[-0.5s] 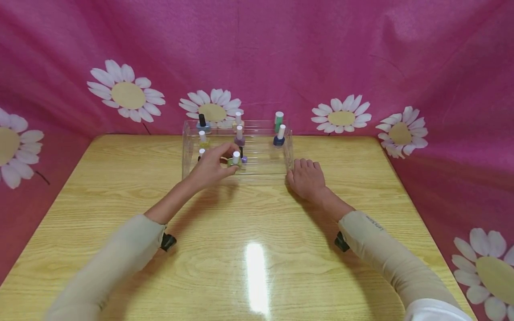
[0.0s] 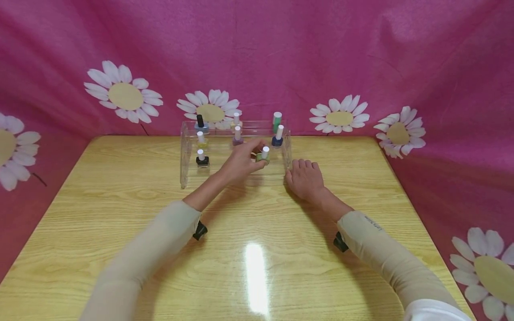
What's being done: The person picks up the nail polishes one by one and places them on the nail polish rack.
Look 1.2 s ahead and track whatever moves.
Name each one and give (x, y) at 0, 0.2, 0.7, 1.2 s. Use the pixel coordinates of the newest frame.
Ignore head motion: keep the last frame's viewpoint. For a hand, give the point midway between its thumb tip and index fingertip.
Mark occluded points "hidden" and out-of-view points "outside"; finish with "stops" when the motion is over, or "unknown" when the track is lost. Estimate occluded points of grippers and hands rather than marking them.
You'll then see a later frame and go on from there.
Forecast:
light green nail polish bottle with white cap: (263, 156) (270, 154) (277, 154) (278, 157)
left hand: (271, 155) (277, 154) (283, 154) (283, 157)

